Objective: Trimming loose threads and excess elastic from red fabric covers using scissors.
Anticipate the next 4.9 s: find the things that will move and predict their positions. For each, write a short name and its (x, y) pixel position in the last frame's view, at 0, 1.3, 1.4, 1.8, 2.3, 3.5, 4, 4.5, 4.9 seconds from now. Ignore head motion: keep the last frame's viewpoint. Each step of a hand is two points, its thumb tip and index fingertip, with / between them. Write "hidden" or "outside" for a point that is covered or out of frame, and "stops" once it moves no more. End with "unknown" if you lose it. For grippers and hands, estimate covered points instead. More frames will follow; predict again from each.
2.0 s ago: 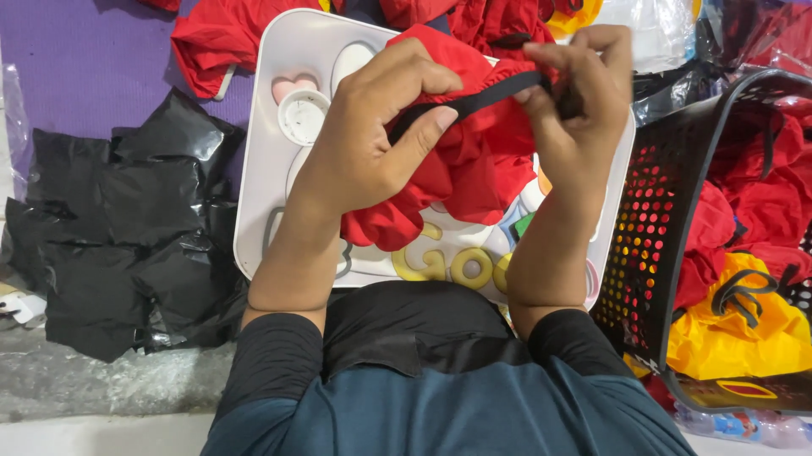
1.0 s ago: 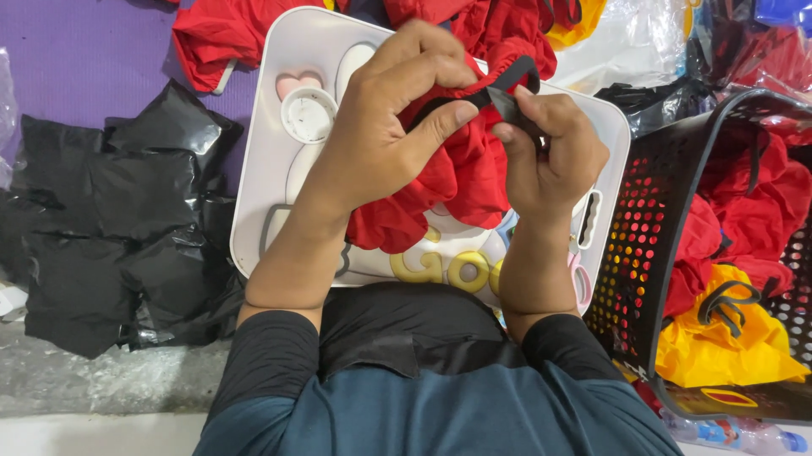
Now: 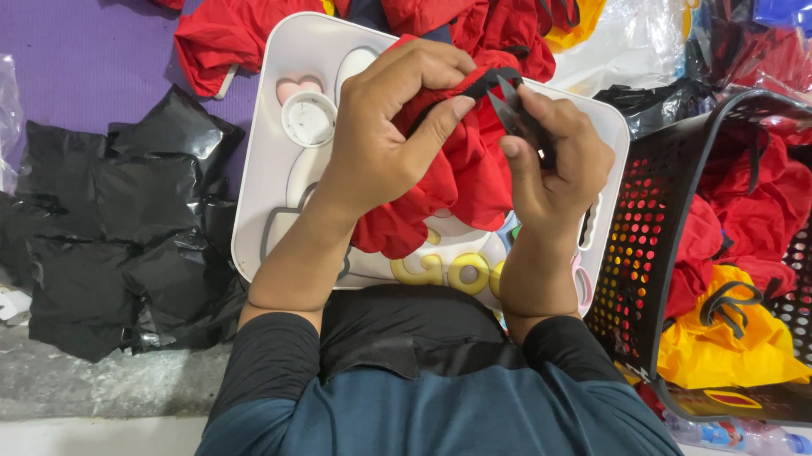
black thread snips: (523, 122) (550, 129) (539, 131) (569, 110) (532, 119) (514, 107) (511, 113) (521, 114) (519, 115)
left hand: (465, 109)/(462, 98) (491, 120)/(482, 121) (491, 123)/(485, 137) (479, 135)/(493, 120) (459, 112)/(476, 108) (460, 106)/(468, 95) (456, 113)/(471, 91) stops
right hand: (500, 135)/(527, 97) (524, 143)/(554, 88) (514, 134)/(516, 116) (543, 112)/(537, 113) (562, 114)/(562, 99) (495, 127)/(519, 91) (493, 125)/(515, 95) (497, 123)/(527, 93) (499, 120)/(518, 95)

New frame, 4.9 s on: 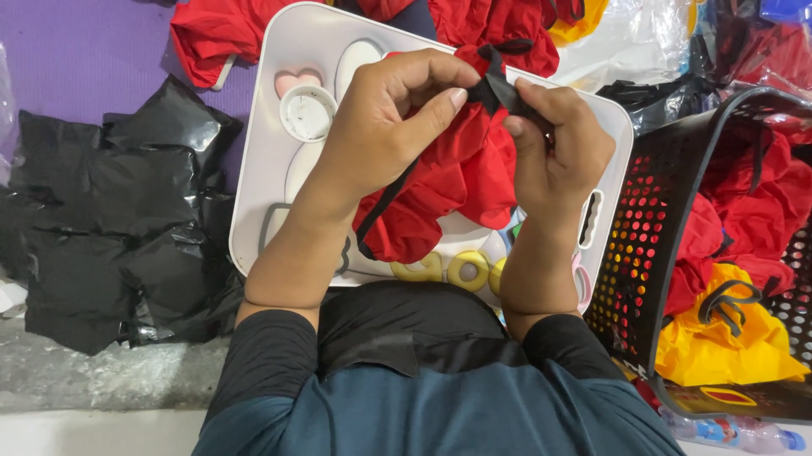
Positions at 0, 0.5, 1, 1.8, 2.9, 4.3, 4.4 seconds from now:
red fabric cover with black elastic trim: (447, 158) (450, 163) (454, 162) (474, 134) (468, 140) (494, 140) (495, 138)
black thread snips: (525, 109) (536, 98) (522, 111) (596, 151) (692, 109) (545, 160) (576, 161)
left hand: (457, 104)/(476, 89) (472, 125)/(473, 102) (464, 116)/(470, 105) (435, 80)/(427, 85) (330, 65)/(336, 82) (465, 120)/(465, 127) (458, 103)/(455, 121)
right hand: (504, 114)/(525, 88) (525, 106)/(535, 83) (502, 122)/(516, 97) (571, 98)/(585, 124) (644, 103)/(643, 106) (525, 117)/(536, 114) (558, 117)/(572, 118)

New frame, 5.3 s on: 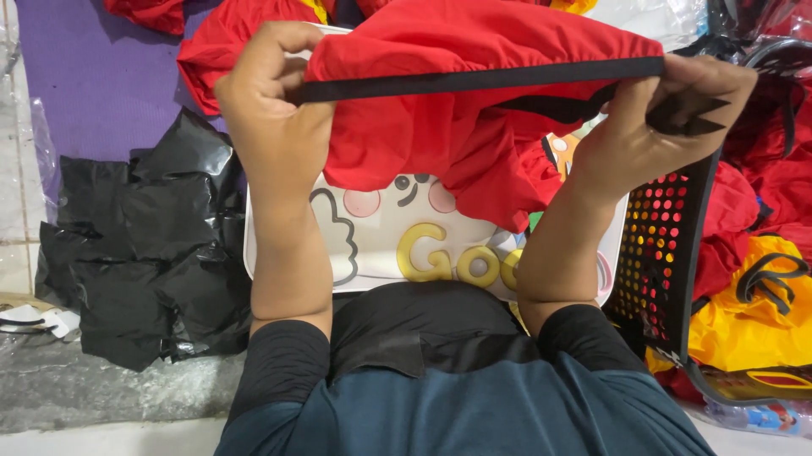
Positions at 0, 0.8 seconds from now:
red fabric cover with black elastic trim: (463, 108) (463, 83)
black thread snips: (683, 114) (693, 100)
left hand: (346, 59)/(331, 46) (261, 39)/(160, 4)

